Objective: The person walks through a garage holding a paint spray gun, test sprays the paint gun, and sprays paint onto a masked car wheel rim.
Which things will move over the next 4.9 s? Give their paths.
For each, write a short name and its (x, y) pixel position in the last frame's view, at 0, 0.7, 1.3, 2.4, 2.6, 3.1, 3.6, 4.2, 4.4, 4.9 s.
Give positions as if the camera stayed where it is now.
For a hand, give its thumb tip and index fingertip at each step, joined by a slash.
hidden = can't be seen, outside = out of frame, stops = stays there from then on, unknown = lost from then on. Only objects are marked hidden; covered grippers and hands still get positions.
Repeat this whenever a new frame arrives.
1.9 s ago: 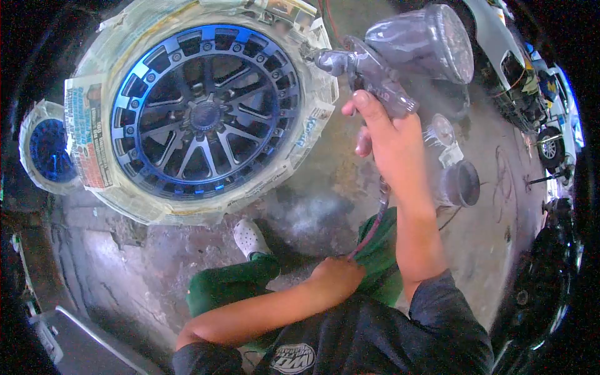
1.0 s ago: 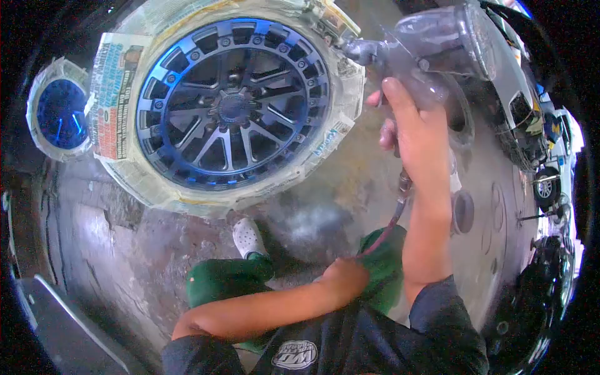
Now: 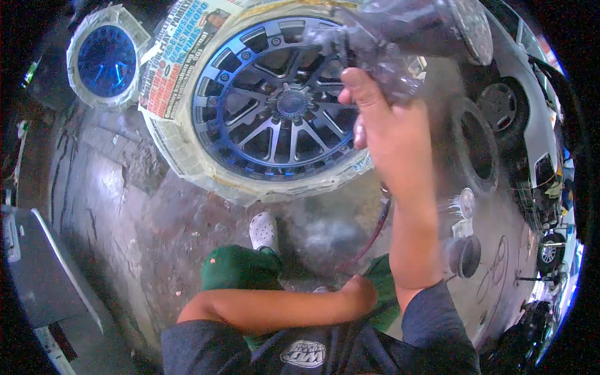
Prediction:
paint spray gun with cup: (384, 45) (261, 113) (249, 154) (400, 194) (399, 193) (315, 177) (356, 137) (304, 163) (317, 132) (404, 122)
red air hose: (377, 230) (362, 253) (339, 272) (315, 294) (312, 293) (340, 285) (330, 262) (355, 280) (352, 271) (345, 250)
left hand: (362, 303)/(358, 300) (361, 309)/(361, 303) (349, 318)/(354, 307) (338, 320)/(343, 308) (338, 320)/(343, 309) (333, 327)/(335, 313) (334, 322)/(335, 307) stops
right hand: (348, 74)/(352, 78) (245, 166)/(263, 145) (240, 199)/(254, 173) (375, 209)/(379, 205) (374, 208)/(380, 207) (300, 209)/(306, 199) (322, 168)/(328, 155) (296, 198)/(306, 185) (297, 175)/(308, 162) (367, 140)/(374, 135)

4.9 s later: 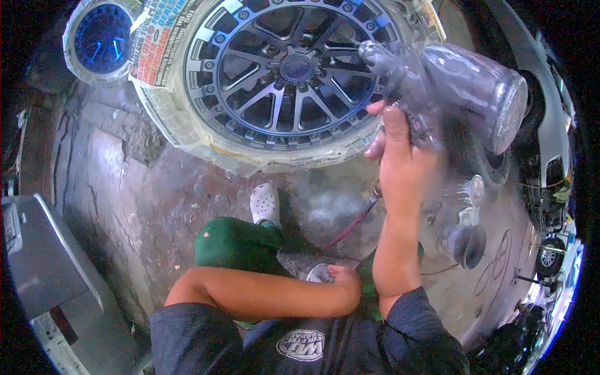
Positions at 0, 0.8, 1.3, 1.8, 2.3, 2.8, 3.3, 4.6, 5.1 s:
paint spray gun with cup: (427, 89) (285, 135) (306, 121) (372, 142) (442, 149) (413, 164) (460, 118) (469, 116) (391, 77)
red air hose: (349, 229) (322, 270) (312, 272) (317, 277) (377, 267) (360, 269) (350, 241) (347, 228) (353, 234)
right hand: (382, 105)/(390, 101) (273, 182)/(286, 148) (286, 163)/(300, 146) (353, 170)/(367, 165) (410, 166)/(419, 167) (388, 176)/(390, 177) (422, 133)/(421, 131) (429, 118)/(430, 117) (360, 122)/(370, 107)

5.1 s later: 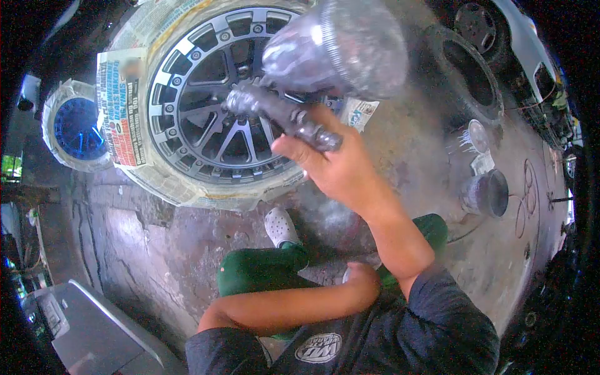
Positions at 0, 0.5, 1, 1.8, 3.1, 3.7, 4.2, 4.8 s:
paint spray gun with cup: (295, 84) (376, 76) (323, 120) (345, 134) (368, 97) (374, 144) (365, 172) (427, 132)
red air hose: (362, 229) (369, 232) (375, 257) (377, 257) (407, 255) (389, 265) (376, 262) (378, 248)
left hand: (361, 296)/(364, 285) (363, 296)/(364, 285) (365, 294)/(365, 282) (363, 293)/(364, 281) (366, 295)/(366, 283) (363, 296)/(366, 282) (368, 287)/(362, 284) (364, 284)/(359, 282)
right hand: (279, 143)/(294, 119) (336, 115)/(347, 105) (309, 163)/(319, 148) (327, 172)/(337, 160) (357, 135)/(378, 125) (360, 174)/(367, 167) (354, 195)/(361, 189) (406, 152)/(409, 144)

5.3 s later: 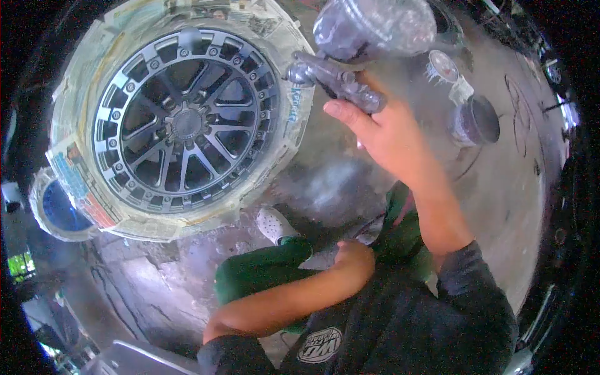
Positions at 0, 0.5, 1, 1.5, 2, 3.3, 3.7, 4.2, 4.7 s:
paint spray gun with cup: (342, 61) (309, 43) (315, 67) (321, 90) (313, 115) (291, 156) (286, 165) (272, 181) (262, 194)
red air hose: (401, 214) (417, 218) (416, 220) (411, 222) (408, 222) (345, 253) (339, 255) (333, 264) (340, 258)
left hand: (364, 263)/(358, 257) (364, 260)/(359, 256) (363, 258)/(359, 251) (363, 264)/(358, 255) (365, 268)/(360, 257) (367, 272)/(362, 264) (368, 272)/(362, 263) (369, 278)/(363, 268) (369, 280)/(364, 268)
right hand: (328, 108)/(341, 90) (302, 82)/(326, 62) (313, 108)/(335, 86) (323, 130)/(338, 115) (315, 151)/(327, 131) (293, 189)/(297, 172) (289, 198)/(294, 184) (274, 213)/(277, 197) (265, 223)/(263, 207)

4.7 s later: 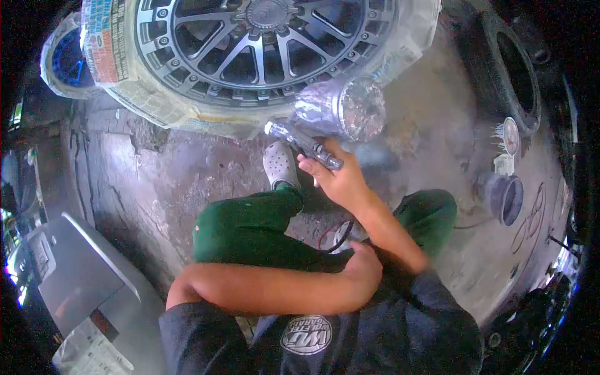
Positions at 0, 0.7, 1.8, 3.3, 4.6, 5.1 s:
paint spray gun with cup: (317, 129) (301, 125) (251, 119) (228, 86) (209, 17) (80, 87)
left hand: (359, 275)/(358, 261) (360, 281)/(363, 266) (365, 273)/(361, 262) (363, 265)/(358, 257) (318, 352)/(322, 335) (213, 348)/(191, 311)
right hand: (302, 163)/(306, 144) (282, 163)/(288, 136) (235, 172)/(251, 133) (221, 135)/(213, 108) (89, 174)/(134, 137) (59, 142)/(84, 151)

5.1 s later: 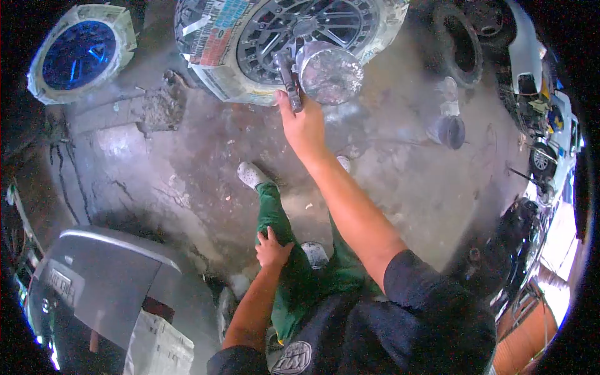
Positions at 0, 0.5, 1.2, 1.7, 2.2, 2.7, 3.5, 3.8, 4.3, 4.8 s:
paint spray gun with cup: (306, 77) (285, 80) (294, 64) (318, 43) (325, 38) (352, 31) (380, 36) (382, 30) (390, 34) (399, 27)
left hand: (293, 246)/(268, 227) (269, 251)/(253, 228) (264, 250)/(248, 227) (265, 244)/(250, 222) (270, 242)/(254, 221) (273, 241)/(257, 220) (280, 238)/(263, 219) (281, 237)/(265, 218) (283, 238)/(268, 221) (286, 224)/(270, 215)
right hand: (277, 96)/(284, 103) (253, 97)/(266, 92) (261, 85)/(280, 76) (284, 59)/(304, 56) (292, 54)/(307, 56) (314, 42)/(338, 40) (342, 42)/(357, 44) (347, 37)/(364, 39) (356, 38)/(370, 41) (369, 32)/(380, 35)

